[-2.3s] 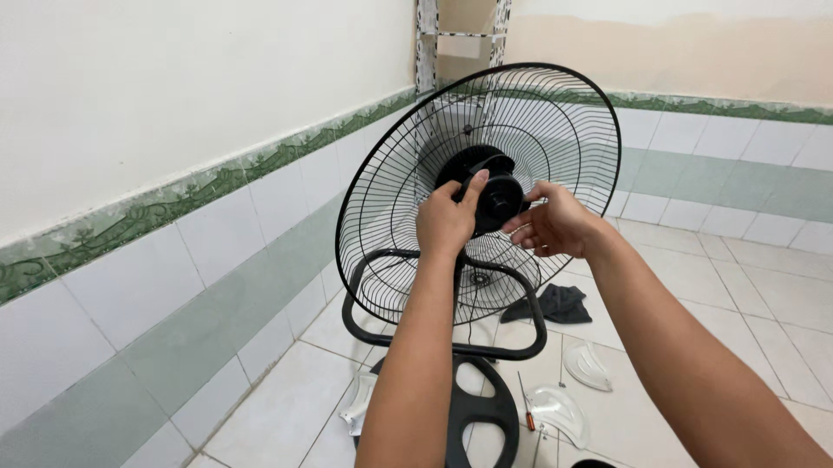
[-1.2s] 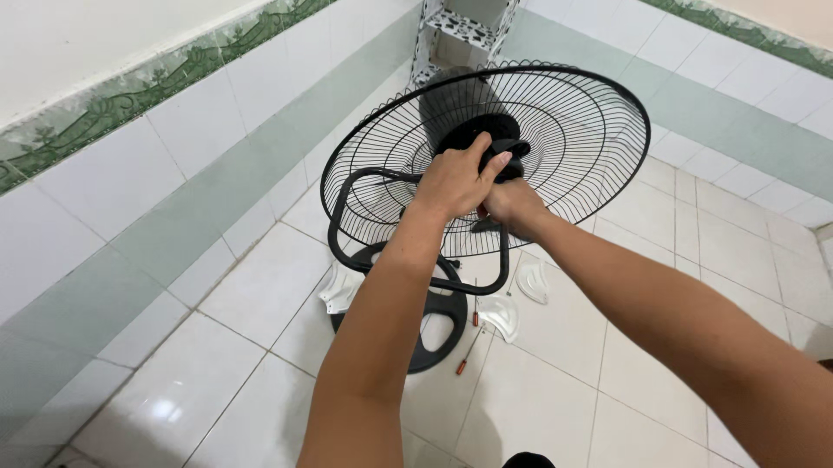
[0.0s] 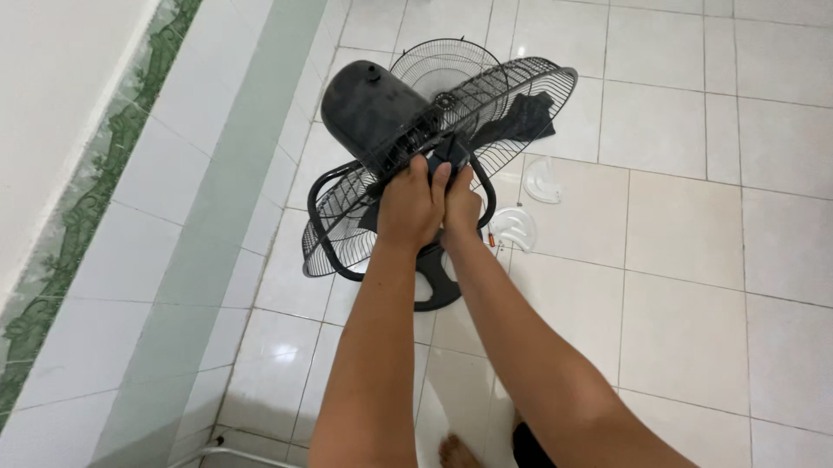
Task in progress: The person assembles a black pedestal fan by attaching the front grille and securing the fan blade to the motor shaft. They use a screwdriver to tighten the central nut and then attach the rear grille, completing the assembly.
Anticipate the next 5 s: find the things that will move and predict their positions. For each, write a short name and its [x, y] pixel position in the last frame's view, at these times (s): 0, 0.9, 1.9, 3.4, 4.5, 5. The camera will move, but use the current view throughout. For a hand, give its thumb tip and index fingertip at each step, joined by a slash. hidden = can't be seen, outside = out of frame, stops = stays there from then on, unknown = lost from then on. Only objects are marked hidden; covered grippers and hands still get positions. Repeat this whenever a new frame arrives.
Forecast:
black pedestal fan: [414, 156] [408, 151] [401, 153] [396, 170] [419, 197] [417, 174]
black fan blade hub: [446, 159] [444, 149] [438, 173] [430, 198] [451, 224] hidden
left hand: [446, 166]/[428, 177] [440, 154]/[429, 167] [428, 161]/[427, 171] [381, 163]/[375, 164] [420, 133]/[362, 94] [499, 177]/[476, 164]
right hand: [467, 164]/[438, 191] [459, 159]/[453, 187] [462, 178]/[454, 171] [455, 168]/[423, 207] [464, 219]/[454, 214] [464, 213]/[442, 211]

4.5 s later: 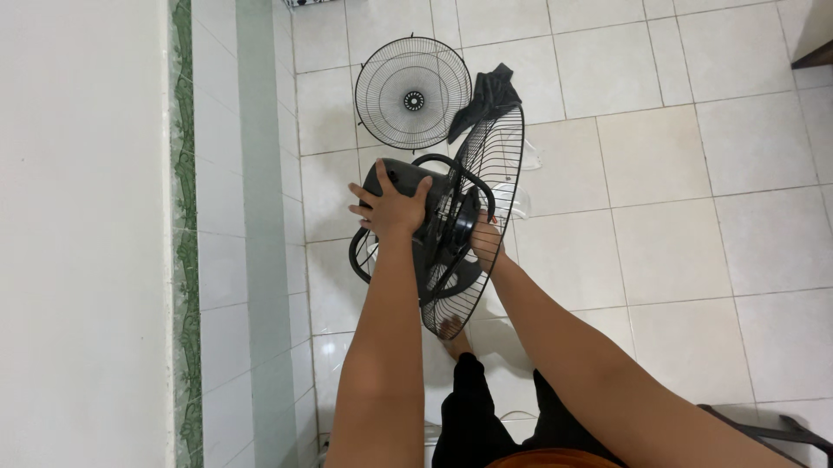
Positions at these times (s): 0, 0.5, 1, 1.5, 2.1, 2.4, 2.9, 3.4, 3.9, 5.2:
black pedestal fan: [436, 218] [431, 205] [429, 207] [429, 203] [444, 193] [442, 192] [432, 195] [426, 198] stops
black fan blade hub: [465, 224] hidden hidden hidden hidden hidden hidden hidden hidden [448, 218]
left hand: [429, 182]/[372, 161] [502, 211]/[481, 199] [472, 195]/[446, 208] [480, 176]/[456, 202] [487, 171]/[462, 199] [488, 168]/[465, 195] [486, 166]/[458, 187] [483, 179]/[454, 198] [480, 195]/[455, 201] [457, 225]/[458, 228]
right hand: [475, 216]/[465, 214] [474, 215]/[455, 218] [468, 203]/[457, 229] [457, 210]/[459, 223] [480, 210]/[477, 220] [472, 205]/[473, 218] [449, 214]/[453, 222] [451, 208]/[443, 222] [457, 220]/[465, 231] [448, 225]/[444, 199]

